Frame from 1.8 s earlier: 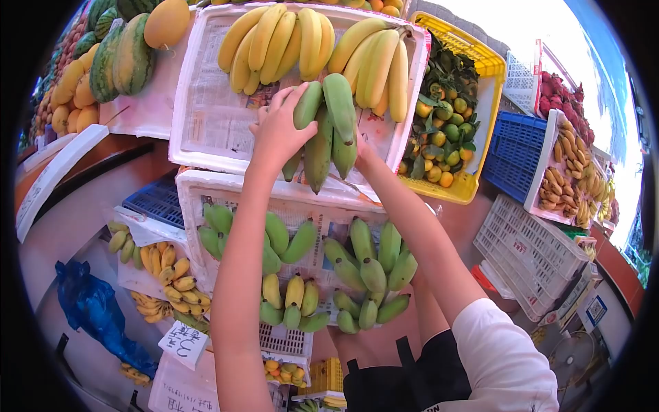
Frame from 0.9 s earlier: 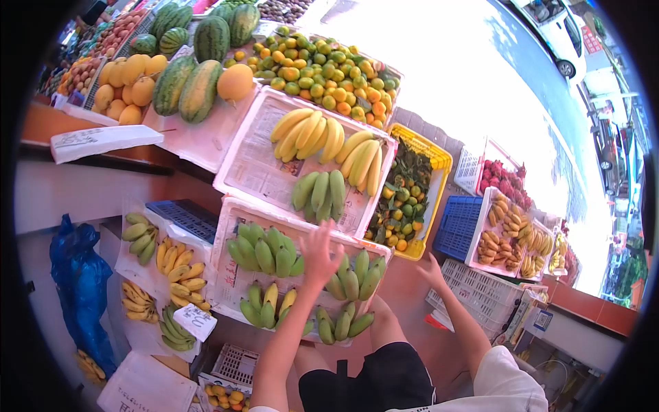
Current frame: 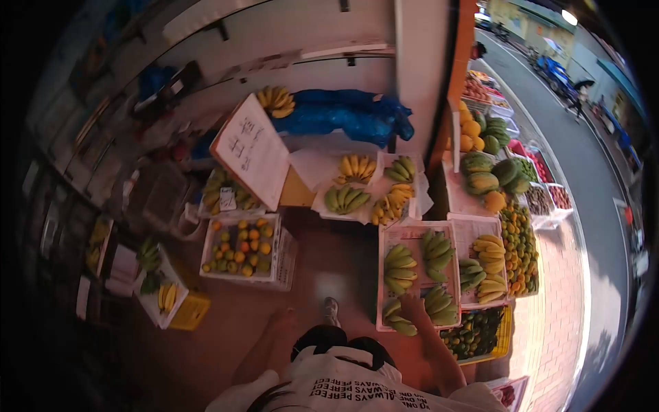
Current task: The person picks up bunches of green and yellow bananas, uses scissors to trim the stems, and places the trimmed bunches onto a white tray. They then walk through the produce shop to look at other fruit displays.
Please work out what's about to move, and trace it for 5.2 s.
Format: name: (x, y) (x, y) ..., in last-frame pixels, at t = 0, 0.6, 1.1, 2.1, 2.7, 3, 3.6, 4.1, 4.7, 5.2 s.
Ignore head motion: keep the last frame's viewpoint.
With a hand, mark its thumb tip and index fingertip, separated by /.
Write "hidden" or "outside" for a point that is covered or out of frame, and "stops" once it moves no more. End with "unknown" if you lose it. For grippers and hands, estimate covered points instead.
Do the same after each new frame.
left hand: (297, 311)/(294, 309) (218, 404)/(221, 402) (157, 363)/(161, 362) (120, 306)/(123, 307) (147, 276)/(150, 278) (153, 275)/(157, 279) (151, 281)/(157, 287) (150, 283)/(156, 288) (148, 281)/(155, 286) (132, 278)/(139, 278)
right hand: (393, 313)/(400, 298) (311, 359)/(315, 351) (250, 335)/(259, 333) (143, 316)/(150, 315) (150, 287)/(156, 287) (148, 281)/(151, 276) (150, 281)/(155, 277) (153, 286)/(159, 284) (154, 283)/(151, 276) (153, 280)/(151, 272)

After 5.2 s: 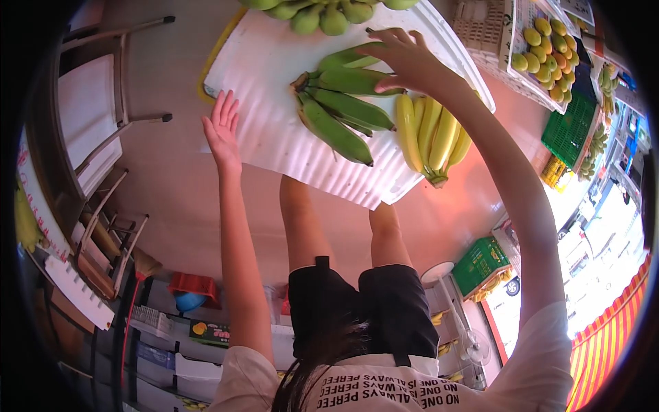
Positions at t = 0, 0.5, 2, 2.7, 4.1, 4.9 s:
green banana bunch: (343, 100) (345, 102) (347, 110) (348, 110) (350, 112) (327, 136)
left hand: (203, 115)/(224, 92) (186, 153)/(201, 124) (210, 184)/(226, 144) (182, 188)/(204, 142) (347, 158)/(315, 158) (381, 160)/(333, 149)
right hand: (385, 86)/(362, 49) (394, 91)/(372, 52) (377, 105)/(360, 56) (359, 94)/(341, 55) (355, 100)/(348, 64) (317, 109)/(341, 99)

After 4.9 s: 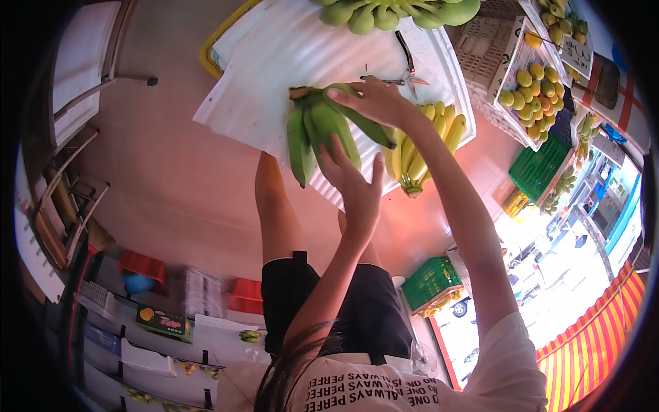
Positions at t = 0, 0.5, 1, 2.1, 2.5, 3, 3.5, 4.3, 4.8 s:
green banana bunch: (329, 126) (323, 136) (324, 143) (563, 318) (545, 374) (536, 359) (553, 321) (570, 271) (578, 240)
left hand: (378, 158)/(334, 139) (326, 150)/(305, 139) (333, 140)/(304, 135) (541, 401)/(576, 385) outside/(556, 411) (520, 398)/(545, 380) (551, 349)/(564, 332) (575, 284)/(581, 274) (586, 249)/(588, 239)
right hand: (332, 96)/(348, 94) (335, 107)/(346, 92) (341, 136)/(352, 124) (544, 385)/(555, 352) outside/(533, 398) (518, 402)/(526, 382) (548, 347)/(548, 341) (574, 285)/(571, 285) (586, 251)/(582, 253)

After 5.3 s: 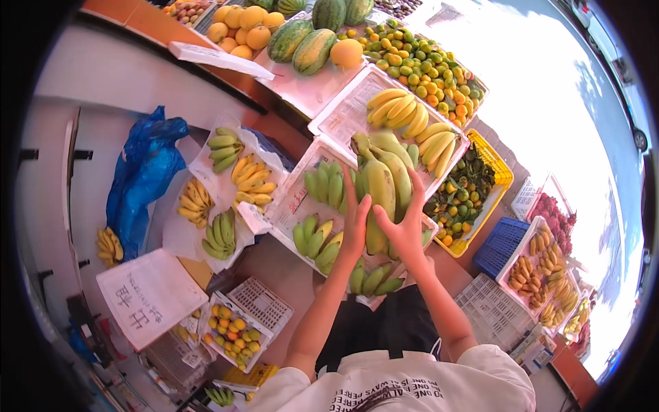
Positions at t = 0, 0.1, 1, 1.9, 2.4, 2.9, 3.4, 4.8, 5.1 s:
green banana bunch: (382, 183) (380, 164) (338, 115) (337, 118) (337, 118) (337, 118) (337, 118) hidden hidden
left hand: (367, 197)/(345, 171) (363, 171)/(346, 151) (299, 105)/(305, 107) (312, 221)/(323, 212) (312, 326)/(321, 319) (304, 376)/(308, 369) (306, 401)/(310, 398) outside outside
right hand: (378, 209)/(413, 173) (374, 182)/(405, 151) (320, 122)/(331, 100) (432, 265)/(446, 244) (484, 300)/(492, 285) (451, 357)/(454, 353) (295, 328)/(298, 325) (244, 384)/(243, 380) (239, 383)/(239, 382)

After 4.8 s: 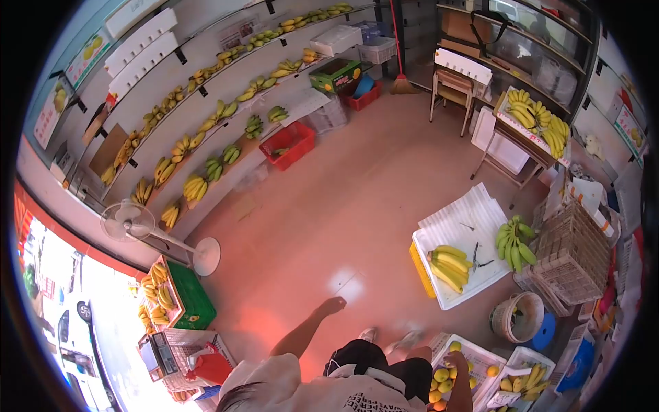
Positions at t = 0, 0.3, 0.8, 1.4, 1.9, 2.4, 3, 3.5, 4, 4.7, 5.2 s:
black-handled shears: (479, 260) (479, 260) (479, 260) (471, 270) (490, 256) (490, 255) (505, 229) (500, 227) (501, 226) (501, 233) (502, 236)
left hand: (344, 305)/(344, 307) (348, 301)/(346, 303) (435, 255)/(432, 260) (410, 255)/(408, 259) (439, 255)/(440, 255) (486, 253)/(484, 258) (480, 220)/(476, 231) (470, 231)/(469, 237) (468, 226)/(468, 233) (509, 219)/(515, 219) (505, 224)/(520, 223)
right hand: (442, 358)/(446, 355) (462, 333)/(462, 332) (484, 278)/(483, 278) (473, 273)/(473, 274) (487, 260)/(485, 264) (485, 257)/(492, 259) (509, 228)/(497, 231) (510, 226)/(496, 234) (512, 223)/(500, 233) (508, 228)/(496, 237) (506, 231)/(498, 242)

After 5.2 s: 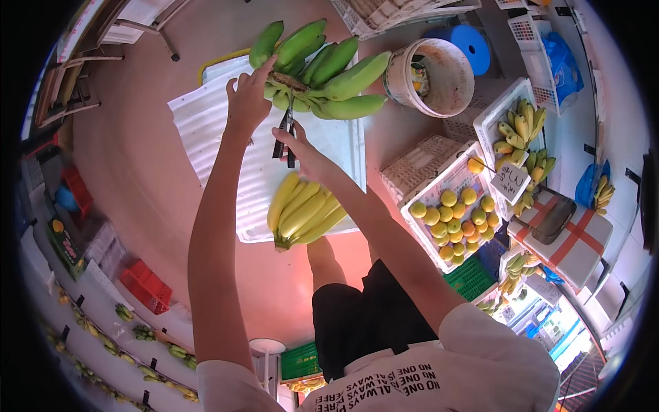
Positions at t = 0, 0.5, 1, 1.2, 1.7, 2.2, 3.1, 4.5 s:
large green banana bunch: (312, 74) (285, 84) (277, 81) (277, 81) (274, 83) stops
black-handled shears: (286, 134) (289, 150) (285, 144) (283, 144) (287, 149) (303, 141) (307, 131) (306, 135)
left hand: (260, 100)/(274, 59) (261, 146)/(244, 111) (262, 147)/(233, 121) (262, 147)/(234, 118) (266, 144)/(237, 118) (264, 141)/(235, 114) (306, 153)/(328, 147) (304, 150)/(315, 150)
right hand: (278, 131)/(293, 123) (279, 174)/(301, 141) (270, 163)/(296, 140) (265, 146)/(290, 148) (268, 149)/(291, 152) (288, 143)/(298, 140) (299, 132)/(309, 132) (297, 136)/(315, 142)

